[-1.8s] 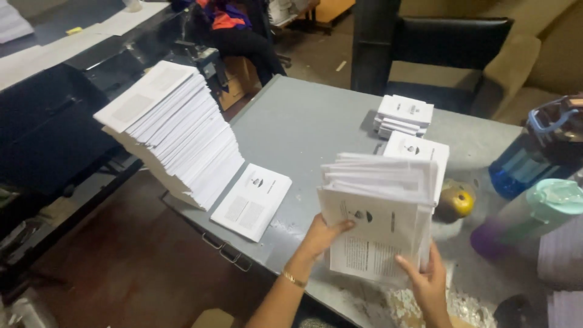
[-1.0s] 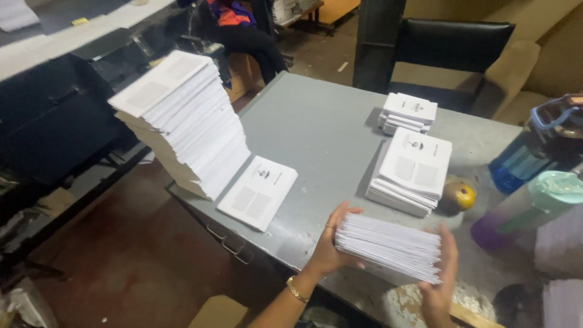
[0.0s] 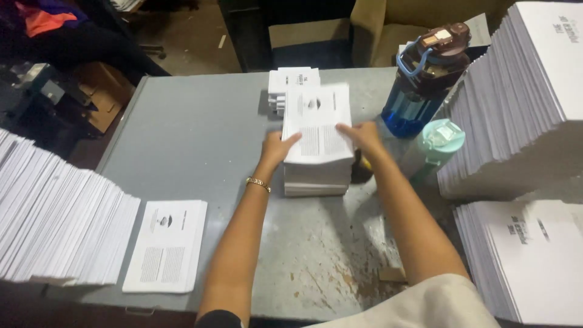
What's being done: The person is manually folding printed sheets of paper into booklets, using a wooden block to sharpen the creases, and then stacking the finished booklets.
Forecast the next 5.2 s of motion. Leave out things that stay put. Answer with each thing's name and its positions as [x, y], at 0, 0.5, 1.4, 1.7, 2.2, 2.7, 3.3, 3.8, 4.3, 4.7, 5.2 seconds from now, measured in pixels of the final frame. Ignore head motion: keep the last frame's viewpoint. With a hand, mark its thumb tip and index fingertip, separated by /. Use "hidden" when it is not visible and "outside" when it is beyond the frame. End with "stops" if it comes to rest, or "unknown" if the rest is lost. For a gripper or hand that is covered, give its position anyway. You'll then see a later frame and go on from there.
bundle of folded printed sheets: [317, 126] [314, 132] [320, 126] [319, 127] [319, 124] [316, 138] [311, 270] [310, 296] [328, 276] [326, 262] [338, 269]
left hand: [302, 135]/[291, 140] [301, 143]/[287, 146] [278, 156]/[281, 152] [281, 165]/[278, 162] [277, 129]/[288, 147] [299, 161]/[279, 160] [291, 315]/[270, 297] [284, 322]/[286, 312] outside/[295, 317] [304, 302]/[279, 255] [303, 299]/[289, 268]
right hand: [336, 127]/[347, 132] [329, 137]/[344, 135] [336, 129]/[347, 130] [337, 129]/[347, 131] [338, 129]/[348, 131] [330, 145]/[343, 141] [332, 282]/[341, 260] [335, 315]/[345, 292] [349, 298]/[370, 259] [349, 286]/[357, 244] [363, 285]/[367, 244]

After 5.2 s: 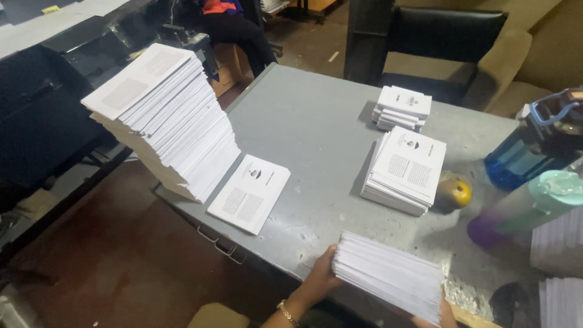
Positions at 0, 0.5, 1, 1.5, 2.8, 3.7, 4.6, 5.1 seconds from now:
bundle of folded printed sheets: [389, 276] [362, 238] [338, 255] [340, 246] [348, 248] [333, 267] [335, 259] [414, 166]
left hand: [356, 277]/[350, 248] [339, 252]/[333, 238] [304, 254]/[296, 249] [314, 244]/[301, 224] [377, 193]/[378, 197] [296, 295]/[296, 286] [313, 262]/[305, 251] [413, 159]/[392, 164]
right hand: [404, 307]/[423, 272] [390, 264]/[394, 238] [425, 143]/[431, 147] [416, 136]/[417, 144] [403, 140]/[412, 132] [353, 263]/[369, 244] [410, 252]/[389, 247] [470, 198]/[475, 188]

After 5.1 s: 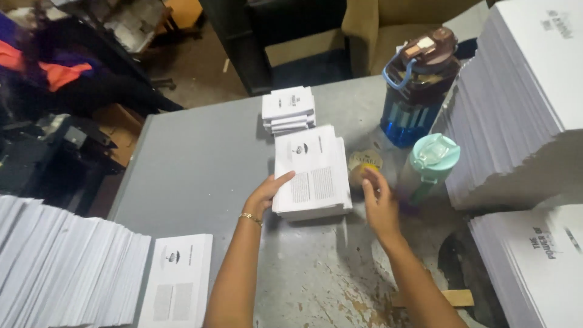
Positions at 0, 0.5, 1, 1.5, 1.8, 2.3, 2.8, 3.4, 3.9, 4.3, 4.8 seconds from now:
bundle of folded printed sheets: [310, 170] [315, 172] [318, 171] [320, 170] [318, 172] [326, 171] [320, 166] [317, 165] hidden hidden hidden
folded printed sheet: hidden hidden hidden hidden hidden hidden hidden [177, 277] [208, 296] [298, 310] [304, 317]
left hand: [303, 167]/[294, 174] [307, 169]/[294, 177] [302, 169]/[290, 179] [285, 183]/[288, 179] [267, 186]/[285, 179] [279, 172]/[294, 164] [280, 184]/[284, 170] [203, 297]/[190, 295] [225, 322]/[218, 310] [298, 317]/[301, 323] [283, 279]/[272, 269]
right hand: [365, 182]/[366, 169] [366, 194]/[359, 174] [349, 196]/[356, 179] [362, 188]/[354, 173] [364, 184]/[350, 173] [358, 129]/[355, 143] [345, 173]/[352, 155] [411, 283]/[401, 262] [413, 282]/[409, 267] outside outside

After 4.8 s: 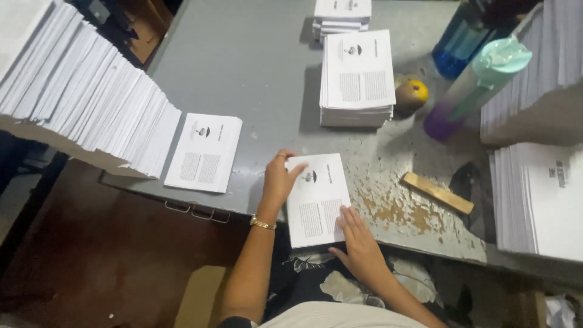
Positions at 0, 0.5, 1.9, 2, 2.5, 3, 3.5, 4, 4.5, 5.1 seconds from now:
folded printed sheet: [318, 200] [354, 194] [331, 206] [332, 202] [340, 201] [336, 224] [334, 232] [332, 232] [335, 197] [337, 184]
left hand: [306, 164]/[296, 157] [367, 206]/[356, 178] [315, 207]/[306, 206] [313, 207]/[304, 206] [308, 216]/[299, 214] [306, 220]/[305, 221] [304, 224]/[304, 230] [302, 224]/[300, 231] [306, 201]/[294, 196] [313, 186]/[305, 178]
right hand: [330, 249]/[338, 219] [393, 222]/[386, 223] [362, 245]/[340, 219] [361, 260]/[363, 211] [365, 213]/[375, 199] [380, 238]/[381, 228] [382, 248]/[379, 238] [381, 247]/[377, 241] [378, 211]/[378, 204] [367, 190]/[370, 184]

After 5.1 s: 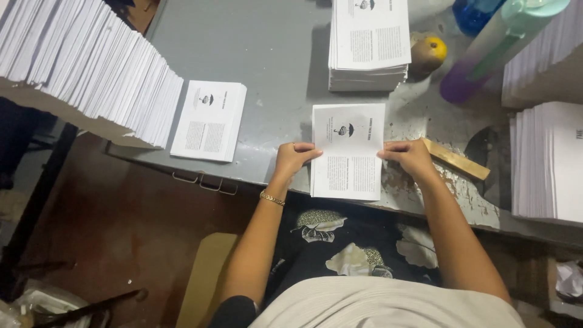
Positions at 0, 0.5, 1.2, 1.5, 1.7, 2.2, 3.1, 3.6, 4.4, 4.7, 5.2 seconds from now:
wooden block: [455, 159] [455, 159] [455, 159] [455, 159] [455, 159] [415, 162] [407, 210] [464, 170] [466, 164] stops
folded printed sheet: [347, 151] [346, 150] [346, 148] [348, 147] [346, 147] [345, 148] [346, 152] [327, 145] [370, 25] stops
left hand: [322, 153]/[314, 146] [323, 153]/[314, 146] [336, 157]/[335, 151] [350, 166]/[336, 150] [349, 164]/[335, 148] [363, 174]/[334, 149] [355, 171]/[337, 151] [304, 181]/[305, 162] [313, 95]/[311, 84] [235, 139]/[221, 133] [221, 139]/[215, 131]
right hand: [379, 157]/[382, 151] [377, 157]/[380, 151] [379, 153]/[381, 149] [377, 147]/[382, 143] [377, 166]/[382, 165] [409, 160]/[402, 151] [397, 220]/[380, 210] [438, 181]/[445, 161] [438, 175]/[447, 159] [439, 177]/[448, 160] [430, 178]/[450, 154]

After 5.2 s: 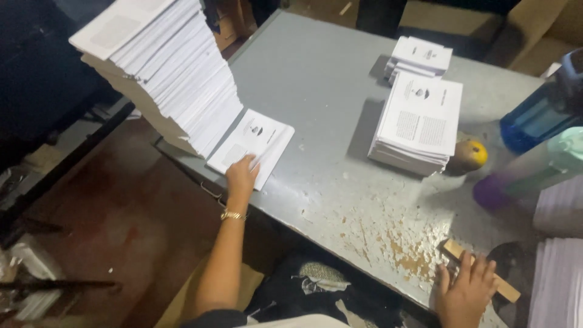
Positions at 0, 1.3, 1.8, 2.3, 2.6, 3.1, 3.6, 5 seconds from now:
folded printed sheet: [251, 146] [350, 234] [361, 231] [354, 232] [359, 236] [360, 239] [366, 239] [375, 260]
left hand: [257, 165]/[254, 156] [338, 194]/[347, 188] [365, 224]/[383, 231] [324, 247]/[318, 249] [329, 234]/[333, 224] [343, 234]/[337, 230] [343, 236]/[333, 229] [331, 243]/[331, 243]
right hand: [441, 269]/[467, 252] [344, 284]/[379, 249] [392, 277]/[386, 253] [374, 271]/[376, 247] [378, 274]/[385, 249] [376, 276]/[371, 252] [400, 275]/[419, 253] [404, 289]/[408, 281]

